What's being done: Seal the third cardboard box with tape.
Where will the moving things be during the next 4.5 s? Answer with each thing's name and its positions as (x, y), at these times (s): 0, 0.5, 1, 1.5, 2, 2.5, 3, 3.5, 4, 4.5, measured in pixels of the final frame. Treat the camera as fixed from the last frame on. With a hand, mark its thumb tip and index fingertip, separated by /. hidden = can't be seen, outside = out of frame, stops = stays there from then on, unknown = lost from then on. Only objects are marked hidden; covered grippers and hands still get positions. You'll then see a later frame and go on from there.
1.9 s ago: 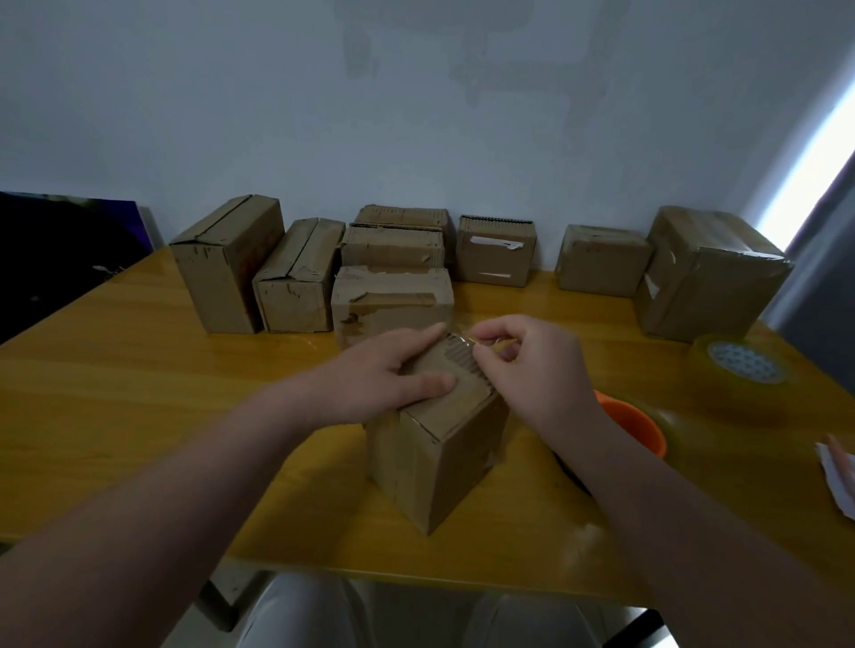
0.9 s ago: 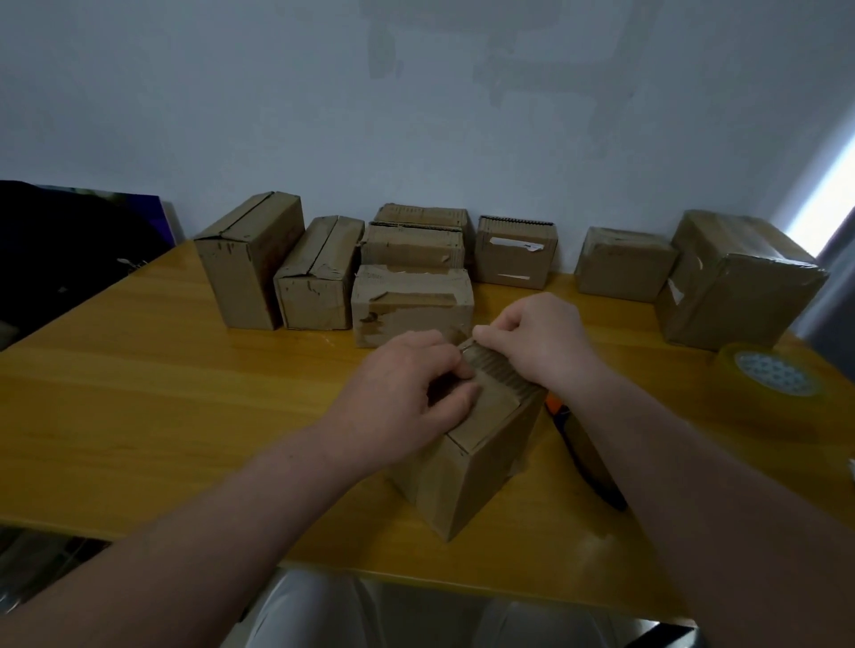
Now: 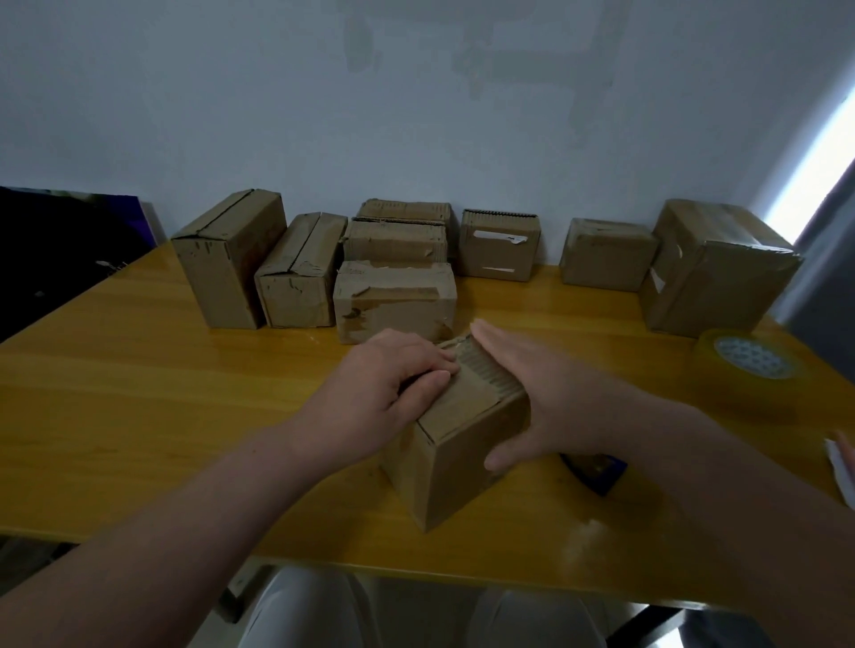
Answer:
small brown cardboard box: (453, 430) (453, 439) (460, 440) (467, 385) (438, 400) (469, 401) (455, 389) stops
orange and blue tape dispenser: (598, 438) (598, 438) (598, 438) (605, 422) (572, 383) (581, 403) (584, 386) (564, 387) (606, 399) (612, 418)
left hand: (448, 370)/(461, 363) (452, 366)/(466, 369) (499, 439)/(467, 358) (440, 382)/(415, 300) (398, 339)/(400, 298) (467, 413)/(481, 368) (431, 380)/(468, 368) (461, 336)/(475, 346) (380, 333)/(385, 343) (381, 364)/(383, 380)
right hand: (479, 466)/(467, 317) (485, 482)/(454, 336) (528, 416)/(525, 391) (572, 435)/(580, 387) (568, 349)/(574, 331) (573, 414)/(585, 352) (597, 423)/(603, 325) (577, 436)/(576, 323) (620, 434)/(591, 329) (636, 449)/(589, 362)

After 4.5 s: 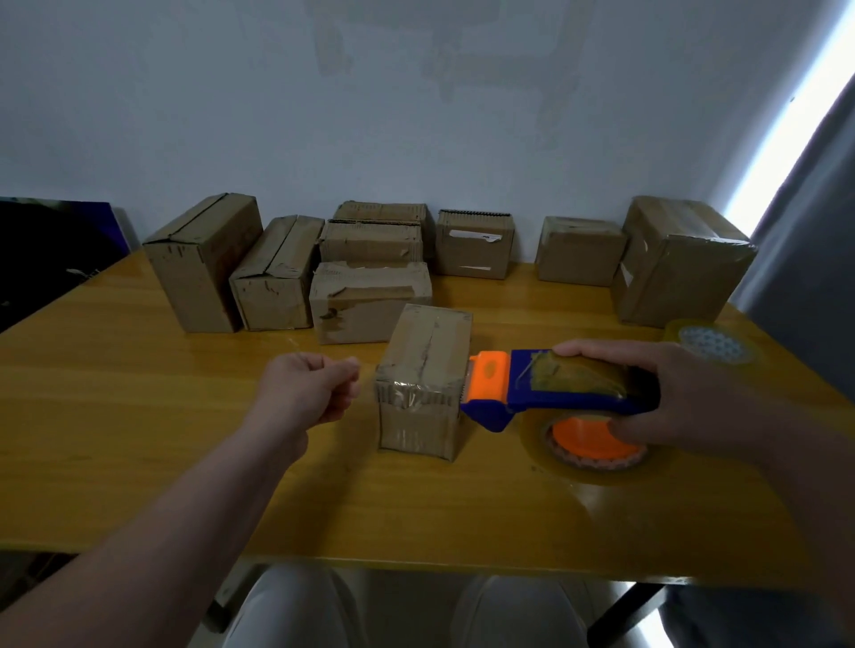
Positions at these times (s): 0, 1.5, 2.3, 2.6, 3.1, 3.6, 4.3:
small brown cardboard box: (423, 381) (405, 365) (418, 372) (416, 370) (413, 369) (407, 369) (416, 419)
orange and blue tape dispenser: (574, 404) (508, 438) (570, 458) (535, 450) (523, 476) (570, 389) (561, 403)
left hand: (355, 361)/(357, 376) (410, 405)/(429, 350) (415, 398)/(434, 342) (410, 387)/(436, 337) (410, 381)/(434, 337) (401, 335)/(424, 321) (462, 325)/(467, 309)
right hand: (597, 432)/(551, 350) (510, 467)/(497, 373) (579, 495)/(539, 399) (525, 458)/(485, 386) (514, 462)/(476, 419) (561, 402)/(554, 335) (523, 410)/(519, 366)

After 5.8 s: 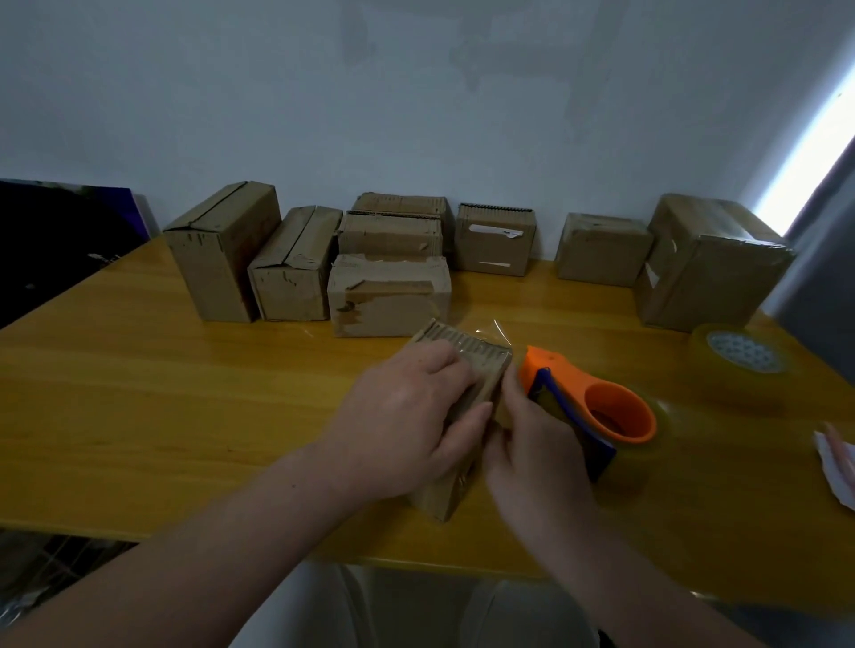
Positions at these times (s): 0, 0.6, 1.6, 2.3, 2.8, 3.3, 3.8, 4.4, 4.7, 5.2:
small brown cardboard box: (452, 417) (446, 417) (436, 422) (450, 423) (450, 423) (452, 421) (446, 426) (449, 428) (449, 425) (481, 333)
left hand: (494, 397)/(475, 389) (496, 400)/(480, 389) (456, 366)/(434, 303) (460, 365)/(468, 331) (462, 368)/(451, 351) (451, 364)/(448, 354) (444, 360)/(443, 356) (506, 417)/(447, 354) (469, 424)/(441, 334) (441, 347)/(442, 264)
right hand: (485, 408)/(508, 339) (469, 332)/(476, 340) (461, 328)/(448, 297) (493, 288)/(496, 288) (472, 306)/(472, 264) (460, 382)/(463, 324) (465, 473)/(442, 320) (499, 403)/(492, 346) (479, 426)/(462, 316) (495, 366)/(512, 246)

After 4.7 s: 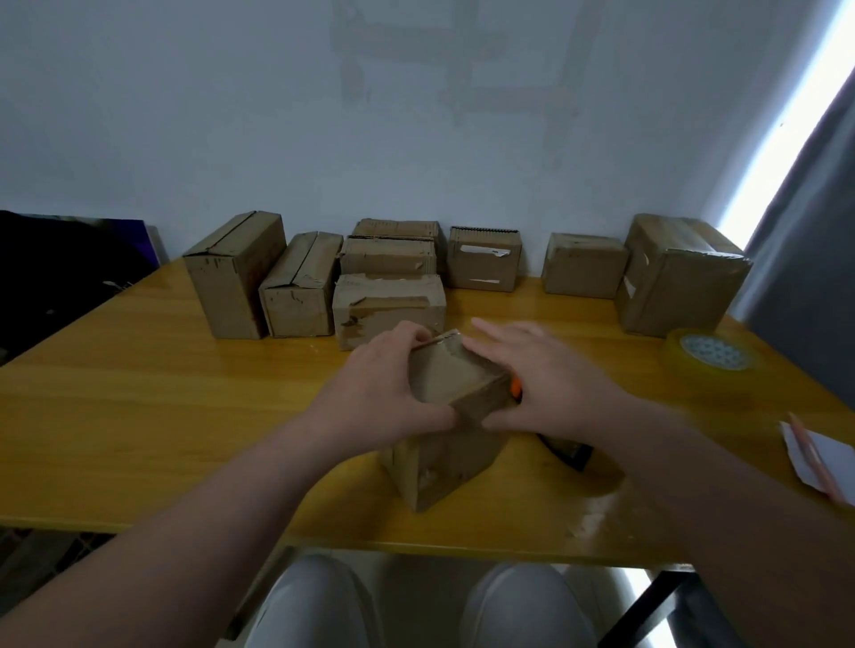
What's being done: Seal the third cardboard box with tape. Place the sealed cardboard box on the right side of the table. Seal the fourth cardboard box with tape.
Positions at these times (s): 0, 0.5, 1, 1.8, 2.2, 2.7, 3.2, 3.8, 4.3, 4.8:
small brown cardboard box: (448, 421) (476, 333) (577, 276) (593, 279) stops
orange and blue tape dispenser: (568, 421) (568, 421) (568, 421) (568, 421) (568, 421) (568, 421) (568, 421) (568, 421) (572, 412) (555, 368)
cardboard box with torn white label: (484, 259) (484, 259) (484, 259) (484, 259) (484, 259) (482, 252) (501, 260) (482, 295) (432, 392) (437, 393)
left hand: (465, 411)/(439, 336) (438, 346)/(438, 276) (464, 288)/(458, 256) (468, 322)/(460, 292) (469, 302)/(459, 286) (466, 300)/(459, 274) (453, 281)/(447, 253) (481, 333)/(470, 241) (436, 414)/(430, 321) (444, 401)/(437, 334)
right hand: (474, 417)/(457, 321) (486, 361)/(497, 260) (573, 293)/(582, 230) (560, 285)/(553, 265) (535, 270)/(533, 248) (491, 270)/(496, 230) (502, 283)/(512, 234) (491, 319)/(488, 242) (524, 368)/(541, 349) (557, 336)/(554, 319)

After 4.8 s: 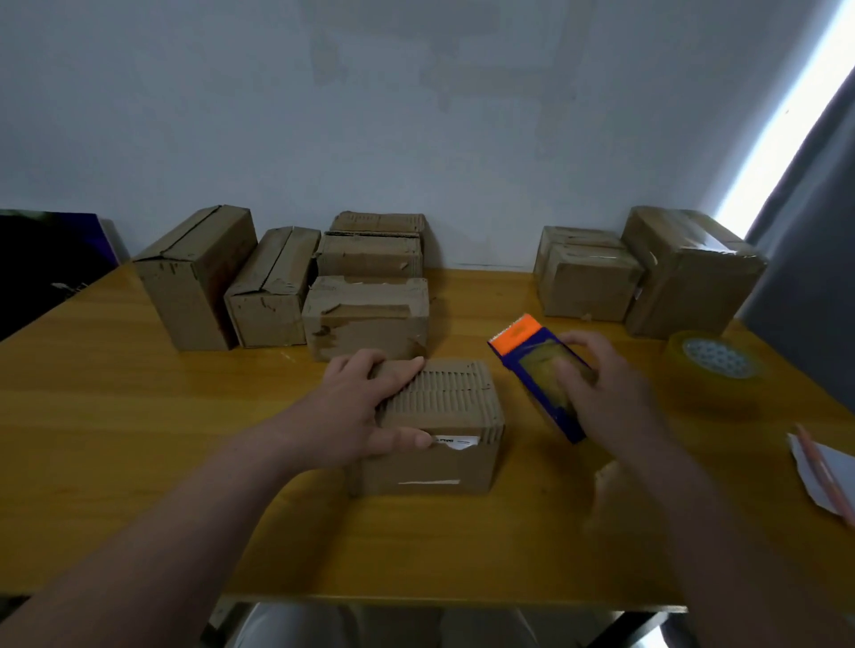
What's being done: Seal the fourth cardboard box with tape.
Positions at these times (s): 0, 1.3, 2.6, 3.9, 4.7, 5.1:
orange and blue tape dispenser: (550, 378) (472, 335) (502, 349) (493, 352) (483, 349) (564, 379)
cardboard box with torn white label: (425, 428) (426, 435) (418, 430) (420, 438) (435, 438) (443, 433)
left hand: (433, 437)/(424, 351) (431, 439)/(426, 346) (327, 359)/(329, 370) (388, 408)/(388, 370) (432, 429)/(436, 363) (434, 434)/(422, 351)
right hand: (558, 353)/(554, 334) (481, 340)/(446, 261) (496, 350)/(443, 292) (477, 343)/(426, 299) (487, 345)/(464, 290) (586, 389)/(548, 329)

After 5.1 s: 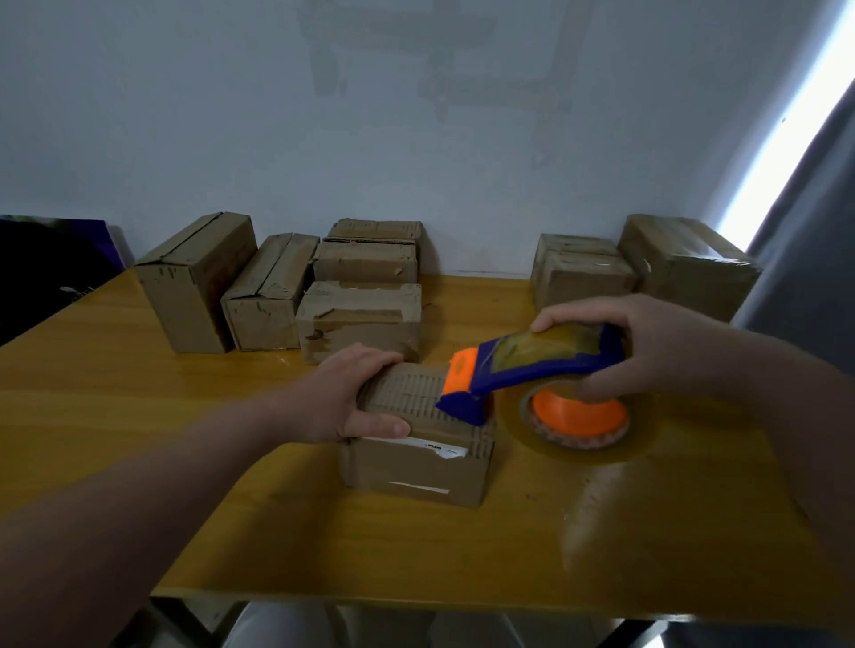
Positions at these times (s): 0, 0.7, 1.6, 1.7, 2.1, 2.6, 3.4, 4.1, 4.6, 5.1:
orange and blue tape dispenser: (553, 385) (475, 407) (513, 446) (510, 448) (509, 451) (475, 453) (473, 473) (476, 465) (494, 410) (499, 415)
cardboard box with torn white label: (418, 434) (355, 431) (363, 420) (363, 421) (354, 415) (342, 408) (335, 409) (328, 405) (369, 414) (373, 404)
left hand: (413, 436)/(409, 355) (390, 445)/(420, 357) (390, 432)/(341, 340) (390, 430)/(335, 342) (437, 436)/(394, 349) (395, 430)/(412, 361) (375, 426)/(399, 362) (378, 395)/(397, 359) (391, 424)/(414, 389) (387, 437)/(409, 360)
right hand: (563, 393)/(526, 334) (493, 438)/(457, 360) (521, 468)/(496, 390) (523, 475)/(496, 397) (520, 475)/(497, 401) (479, 474)/(468, 393) (463, 476)/(441, 407) (456, 445)/(446, 423) (486, 416)/(512, 347) (495, 427)/(524, 367)

